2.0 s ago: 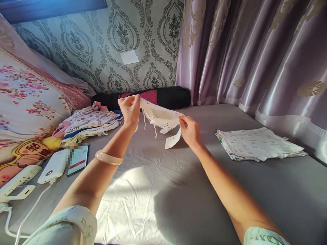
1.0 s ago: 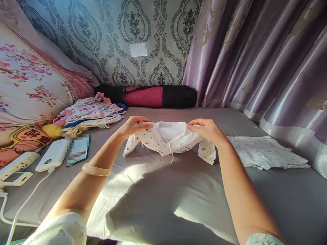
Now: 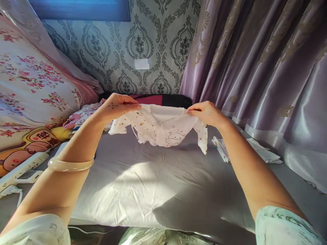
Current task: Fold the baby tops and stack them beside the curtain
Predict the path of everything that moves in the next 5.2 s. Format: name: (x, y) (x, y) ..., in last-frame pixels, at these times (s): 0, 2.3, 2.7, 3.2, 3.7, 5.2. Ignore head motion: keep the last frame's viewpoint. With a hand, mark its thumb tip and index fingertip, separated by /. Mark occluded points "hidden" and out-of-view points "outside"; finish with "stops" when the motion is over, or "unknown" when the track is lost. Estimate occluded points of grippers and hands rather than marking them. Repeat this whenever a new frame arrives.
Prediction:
white printed baby top with ties: (163, 127) (166, 151) (165, 149) (164, 140) (164, 141) (162, 139)
left hand: (141, 106)/(140, 105) (152, 130)/(152, 132) (153, 128)/(153, 129) (155, 123)/(153, 123) (163, 129)/(161, 125) (181, 132)/(182, 128)
right hand: (186, 112)/(186, 112) (178, 129)/(178, 132) (177, 130)/(177, 131) (176, 124)/(176, 125) (168, 129)/(171, 125) (201, 132)/(200, 131)

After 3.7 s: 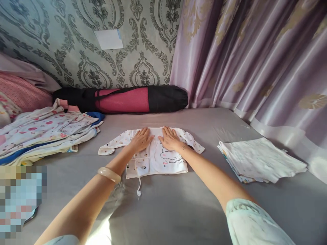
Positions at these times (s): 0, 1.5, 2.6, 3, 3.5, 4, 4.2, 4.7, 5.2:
left hand: (151, 136)/(149, 130) (177, 138)/(177, 131) (176, 138)/(176, 132) (176, 138)/(176, 132) (177, 138)/(176, 132) (144, 137)/(144, 131) (115, 140)/(114, 133) (107, 148)/(106, 146) (97, 143)/(98, 140)
right hand: (159, 136)/(162, 129) (202, 136)/(201, 134) (199, 132)/(197, 130) (179, 136)/(181, 132) (195, 137)/(198, 133) (167, 139)/(170, 131) (167, 139)/(170, 132) (143, 135)/(137, 132) (129, 138)/(133, 131)

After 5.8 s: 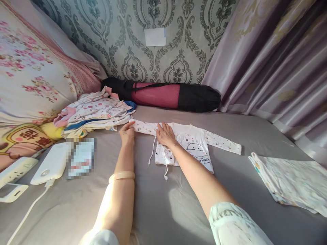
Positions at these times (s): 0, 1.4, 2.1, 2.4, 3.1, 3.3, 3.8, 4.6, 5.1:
left hand: (134, 127)/(134, 122) (162, 129)/(164, 129) (175, 160)/(170, 156) (170, 159)/(170, 159) (181, 158)/(181, 159) (189, 168)/(183, 165) (163, 154)/(165, 150) (157, 152)/(157, 145) (155, 155)/(157, 147)
right hand: (157, 130)/(159, 124) (179, 144)/(179, 148) (183, 157)/(181, 159) (182, 151)/(181, 152) (183, 148)/(181, 149) (182, 149)/(180, 150) (182, 147)/(182, 151) (175, 136)/(176, 131) (180, 132)/(178, 128)

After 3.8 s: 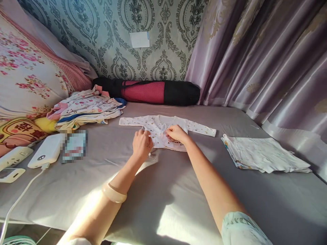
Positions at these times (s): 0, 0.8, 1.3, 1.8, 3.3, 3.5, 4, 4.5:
left hand: (148, 137)/(151, 135) (144, 137)/(145, 132) (142, 140)/(145, 135) (144, 141)/(148, 133) (155, 143)/(160, 142) (156, 137)/(158, 138) (164, 127)/(161, 129) (162, 126)/(161, 126)
right hand: (166, 132)/(165, 136) (162, 126)/(163, 122) (165, 122)/(164, 119) (148, 123)/(152, 117) (167, 140)/(166, 145) (179, 136)/(174, 136) (172, 139)/(178, 132) (172, 139)/(178, 132)

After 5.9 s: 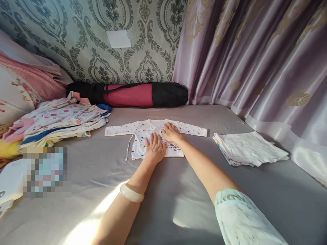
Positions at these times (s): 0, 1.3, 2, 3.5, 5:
left hand: (164, 143)/(159, 135) (149, 140)/(149, 135) (137, 141)/(135, 142) (138, 143)/(130, 147) (179, 130)/(178, 125)
right hand: (162, 129)/(165, 124) (151, 128)/(154, 121) (141, 131)/(144, 124) (147, 146)/(151, 137) (202, 130)/(204, 128)

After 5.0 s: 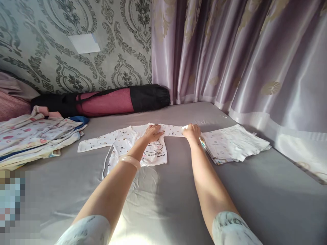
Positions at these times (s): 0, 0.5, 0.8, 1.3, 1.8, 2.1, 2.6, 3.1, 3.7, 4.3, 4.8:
left hand: (162, 133)/(162, 128) (165, 134)/(162, 126) (166, 136)/(163, 127) (147, 131)/(145, 127) unknown
right hand: (187, 130)/(188, 128) (183, 117)/(183, 118) (173, 117)/(172, 117) (163, 121)/(160, 121) (158, 121)/(153, 120) (170, 120)/(166, 118) (153, 135)/(154, 129) (154, 135)/(155, 129) (147, 132)/(153, 125) (142, 131)/(146, 125) unknown

